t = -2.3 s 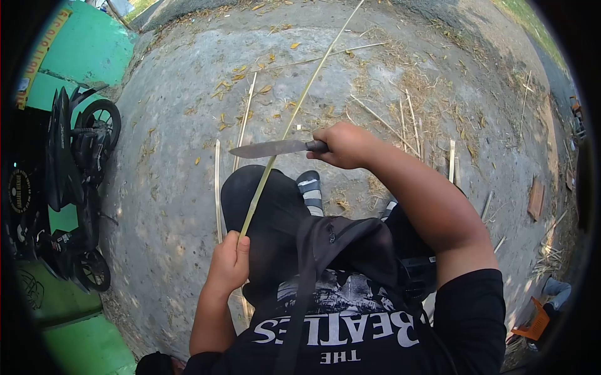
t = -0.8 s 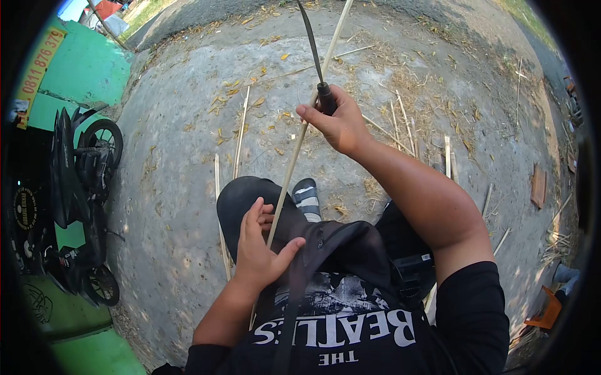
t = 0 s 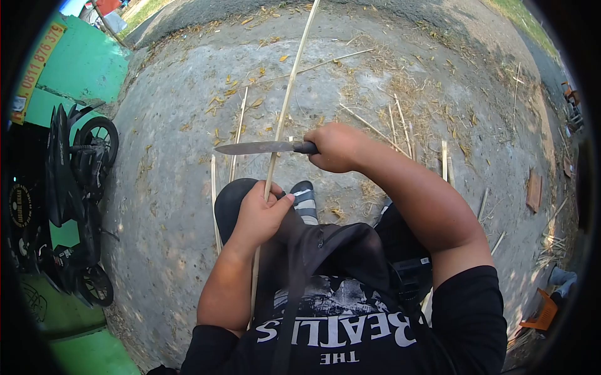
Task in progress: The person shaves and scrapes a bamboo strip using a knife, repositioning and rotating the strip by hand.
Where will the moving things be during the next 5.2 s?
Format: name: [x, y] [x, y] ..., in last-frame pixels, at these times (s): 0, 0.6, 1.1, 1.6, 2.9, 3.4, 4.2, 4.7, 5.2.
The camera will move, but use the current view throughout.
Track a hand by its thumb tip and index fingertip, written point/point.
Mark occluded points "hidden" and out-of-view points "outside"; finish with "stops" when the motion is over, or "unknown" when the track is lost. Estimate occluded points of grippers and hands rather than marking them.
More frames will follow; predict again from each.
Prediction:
knife with black handle: [272, 146] [279, 136] [286, 123] [276, 150] [261, 167] [259, 159] [264, 144] [266, 143] [266, 150]
long bamboo strip: [277, 141] [277, 148] [279, 149] [282, 142] [263, 154] [263, 146] [263, 157] [265, 157] [266, 162]
right hand: [317, 158]/[318, 152] [321, 148]/[319, 145] [327, 140]/[325, 137] [317, 157]/[321, 153] [288, 174]/[303, 157] [286, 168]/[303, 153] [291, 155]/[308, 143] stops

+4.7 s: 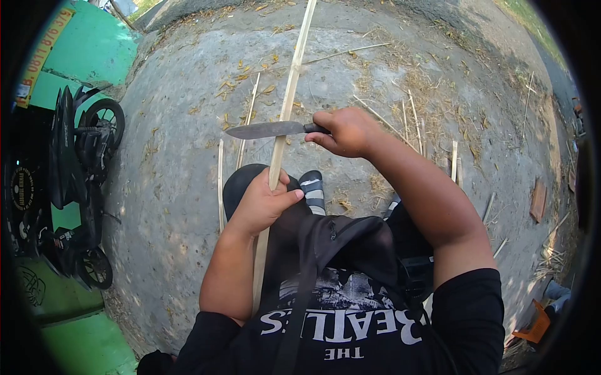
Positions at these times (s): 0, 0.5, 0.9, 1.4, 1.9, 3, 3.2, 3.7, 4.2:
knife with black handle: [282, 128] [281, 136] [289, 119] [282, 133] [292, 116] [281, 119] [283, 120] [286, 116] [279, 142]
long bamboo strip: [280, 142] [281, 148] [285, 140] [285, 145] [287, 137] [281, 136] [283, 139] [284, 135] [288, 128]
left hand: [301, 194]/[287, 183] [302, 194]/[288, 183] [304, 197]/[290, 184] [303, 198]/[290, 184] [302, 201]/[289, 185] [299, 205]/[287, 186] stops
right hand: [308, 140]/[324, 129] [308, 141]/[325, 130] [312, 130]/[329, 121] [310, 141]/[328, 131] [314, 129]/[331, 121] [308, 134]/[326, 125] [311, 139]/[330, 128] [312, 131]/[329, 125] [309, 145]/[327, 133]

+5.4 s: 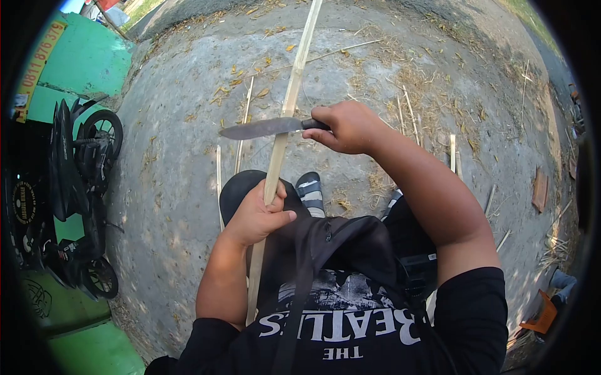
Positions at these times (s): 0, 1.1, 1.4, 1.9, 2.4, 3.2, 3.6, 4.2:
knife with black handle: [279, 126] [275, 137] [277, 131] [272, 145] [290, 107] [288, 106] [296, 93] [283, 124]
long bamboo strip: [280, 143] [280, 149] [279, 146] [286, 131] [285, 136] [285, 135] [284, 135] [286, 140]
right hand: [306, 136]/[326, 127] [305, 145]/[323, 133] [304, 140]/[326, 129] [303, 146]/[321, 134] [314, 120]/[334, 115] [315, 124]/[331, 117] [321, 111]/[340, 111] [313, 133]/[329, 124]

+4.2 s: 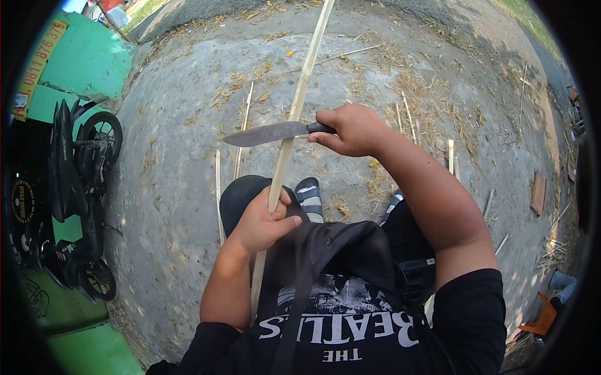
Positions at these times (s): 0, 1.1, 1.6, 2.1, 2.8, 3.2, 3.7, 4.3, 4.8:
knife with black handle: [283, 130] [277, 141] [290, 110] [291, 108] [299, 93] [286, 119] [301, 106] [287, 121] [275, 147]
right hand: [313, 140]/[329, 130] [307, 149]/[325, 136] [313, 122]/[332, 120] [312, 123]/[329, 122] [319, 110]/[337, 111] [313, 129]/[329, 124] [323, 116]/[340, 116] [315, 131]/[332, 126] [303, 153]/[323, 145]

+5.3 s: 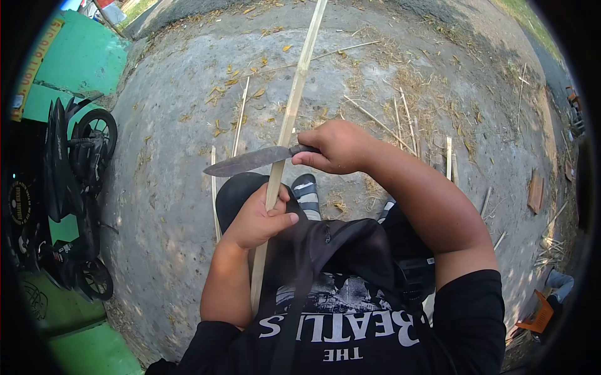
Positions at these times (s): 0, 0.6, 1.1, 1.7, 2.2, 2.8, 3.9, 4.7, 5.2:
knife with black handle: [267, 157] [287, 112] [284, 111] [280, 125] [324, 55] [338, 48] [356, 47] [319, 72] [275, 158]
long bamboo strip: [284, 141] [285, 143] [283, 142] [290, 143] [279, 144] [301, 149] [307, 207] [274, 159] [281, 152]
left hand: [297, 218]/[286, 198] [298, 219]/[288, 199] [298, 221]/[287, 200] [300, 234]/[289, 210] [247, 259]/[258, 261] [257, 243]/[275, 256] [246, 334]/[249, 334] [235, 286]/[235, 286] [242, 262]/[240, 263]
right hand: [297, 158]/[317, 147] [310, 127]/[331, 126] [310, 129]/[328, 128] [308, 127]/[328, 124] [334, 85]/[341, 101] [322, 97]/[339, 98] [340, 88]/[350, 89] [335, 106]/[353, 107] [313, 167]/[316, 158]

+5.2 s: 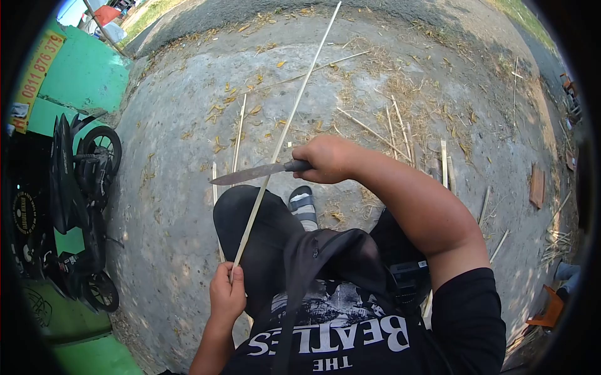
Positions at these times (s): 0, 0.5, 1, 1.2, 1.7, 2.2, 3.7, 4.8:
knife with black handle: [265, 171] [264, 178] [273, 153] [266, 174] [273, 157] [263, 159] [262, 164] [258, 170]
long bamboo strip: [271, 165] [280, 162] [279, 167] [282, 157] [266, 147] [261, 146] [260, 152] [258, 157]
right hand: [301, 177]/[304, 169] [304, 174]/[307, 167] [312, 156]/[312, 151] [307, 165]/[307, 159] [309, 157]/[311, 150] [299, 162]/[304, 156] [285, 173]/[301, 163] [283, 176]/[302, 167]

